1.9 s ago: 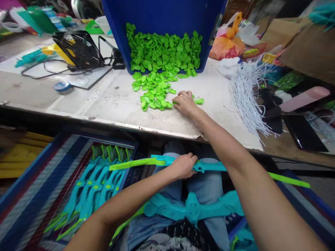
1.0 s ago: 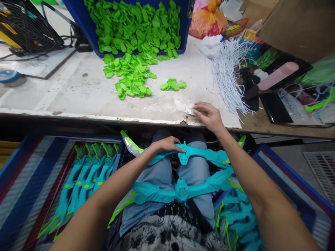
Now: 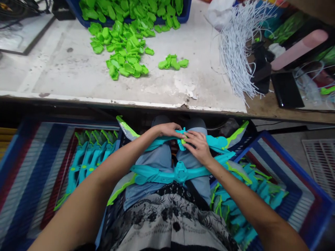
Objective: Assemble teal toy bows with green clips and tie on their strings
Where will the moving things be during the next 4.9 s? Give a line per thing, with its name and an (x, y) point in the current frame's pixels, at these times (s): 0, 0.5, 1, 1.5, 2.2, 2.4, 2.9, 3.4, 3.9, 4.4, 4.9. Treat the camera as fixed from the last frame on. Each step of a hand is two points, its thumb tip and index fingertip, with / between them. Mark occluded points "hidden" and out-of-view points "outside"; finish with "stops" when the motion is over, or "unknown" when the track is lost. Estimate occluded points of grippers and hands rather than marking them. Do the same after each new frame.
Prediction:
teal toy bow with green tips: (180, 172) (180, 172) (180, 172) (180, 172) (180, 172) (180, 172) (180, 170) (180, 160) stops
small green clip: hidden hidden hidden hidden hidden hidden (192, 79) (206, 104) (179, 162) stops
left hand: (186, 138)/(182, 135) (186, 137)/(185, 138) (187, 134)/(182, 138) (186, 139)/(180, 136) (182, 144)/(186, 133) (177, 145)/(187, 137) (177, 176)/(177, 156) (176, 164)/(177, 147) (181, 156)/(178, 158) (182, 160)/(179, 156) (182, 160)/(178, 158)
right hand: (183, 144)/(182, 141) (183, 143)/(186, 140) (183, 144)/(183, 136) (183, 144)/(182, 136) (185, 145)/(181, 128) (187, 90)/(183, 88) (188, 81)/(190, 74) (205, 107)/(204, 99) (181, 169)/(177, 163) (177, 167)/(180, 149) (179, 165)/(180, 148)

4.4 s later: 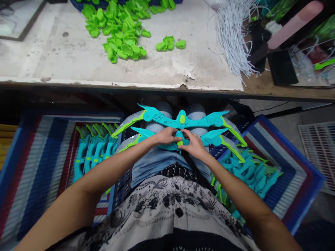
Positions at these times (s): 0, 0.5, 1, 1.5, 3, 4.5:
teal toy bow with green tips: (180, 140) (180, 141) (180, 143) (181, 147) (181, 143) (177, 143)
small green clip: hidden hidden hidden (179, 43) (180, 148) hidden
left hand: (183, 139)/(179, 138) (183, 140)/(179, 139) (181, 153)/(183, 136) (181, 158)/(180, 138) (185, 141)/(177, 144) (174, 153)/(184, 144)
right hand: (178, 147)/(180, 131) (180, 145)/(180, 130) (193, 100)/(188, 99) (176, 44)/(177, 44) (181, 150)/(180, 145) (230, 98)/(224, 97)

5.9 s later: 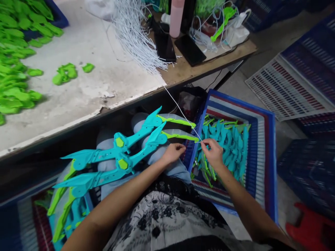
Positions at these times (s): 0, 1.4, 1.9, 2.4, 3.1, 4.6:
teal toy bow with green tips: (124, 165) (124, 165) (124, 168) (126, 182) stops
white string: (182, 113) (151, 180) (163, 173) stops
white string: hidden hidden hidden (177, 107) (179, 102) (125, 165)
right hand: (202, 142)/(202, 144) (199, 150)/(198, 145) (160, 74)/(158, 73) (189, 127)/(189, 127) (197, 127)/(195, 128) (110, 158)/(100, 151)

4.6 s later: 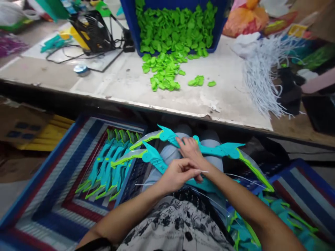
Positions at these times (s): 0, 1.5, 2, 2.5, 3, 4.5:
teal toy bow with green tips: (196, 146) (202, 144) (201, 152) (201, 151) (192, 148) (198, 154)
white string: (230, 175) (189, 151) (183, 152) (186, 148) (196, 144) (210, 154)
left hand: (202, 172)/(200, 173) (143, 117)/(142, 114) (143, 122)/(142, 121) (147, 123)/(153, 125) (136, 113)/(139, 113) (150, 122)/(153, 123)
right hand: (180, 147)/(178, 138) (189, 140)/(184, 135) (143, 120)/(146, 121) (161, 76)/(161, 80) (142, 118)/(142, 120) (154, 120)/(152, 122)

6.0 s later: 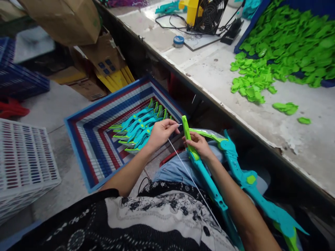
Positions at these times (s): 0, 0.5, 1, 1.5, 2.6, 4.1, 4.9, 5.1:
teal toy bow with green tips: (221, 204) (221, 203) (218, 204) (219, 202) (235, 197) (229, 197) (221, 202) (225, 204)
small green clip: (216, 171) (216, 171) (216, 171) (216, 171) (216, 171) (216, 171) (216, 171) (227, 201)
white string: (195, 183) (198, 183) (198, 181) (197, 179) (230, 189) (224, 194) (202, 202) (204, 210)
white string: hidden hidden hidden hidden hidden hidden (225, 178) (229, 192)
left hand: (180, 124)/(178, 127) (184, 121)/(183, 124) (188, 122)/(187, 117) (190, 119)/(188, 118) (202, 106)/(199, 107) (198, 116)/(197, 116) (172, 137)/(172, 135) (195, 183)/(195, 178)
right hand: (186, 141)/(186, 134) (186, 141)/(186, 134) (185, 141)/(185, 133) (186, 120)/(185, 119) (199, 116)/(197, 118) (198, 114)/(195, 116) (227, 152)/(227, 149) (236, 172)/(246, 164)

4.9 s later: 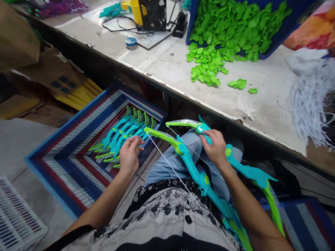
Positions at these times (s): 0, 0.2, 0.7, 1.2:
teal toy bow with green tips: (228, 153) (228, 159) (212, 161) (211, 159)
teal toy bow with green tips: (205, 183) (208, 184) (211, 181) (208, 173)
white string: (188, 190) (192, 197) (211, 191) (231, 166)
white string: (204, 161) (215, 172) (225, 142) (236, 149)
left hand: (146, 140)/(147, 138) (181, 175)/(181, 170) (200, 171)/(205, 165) (201, 165)/(209, 159)
right hand: (200, 138)/(200, 134) (216, 152)/(222, 142) (218, 157)/(211, 152) (237, 146)/(236, 143)

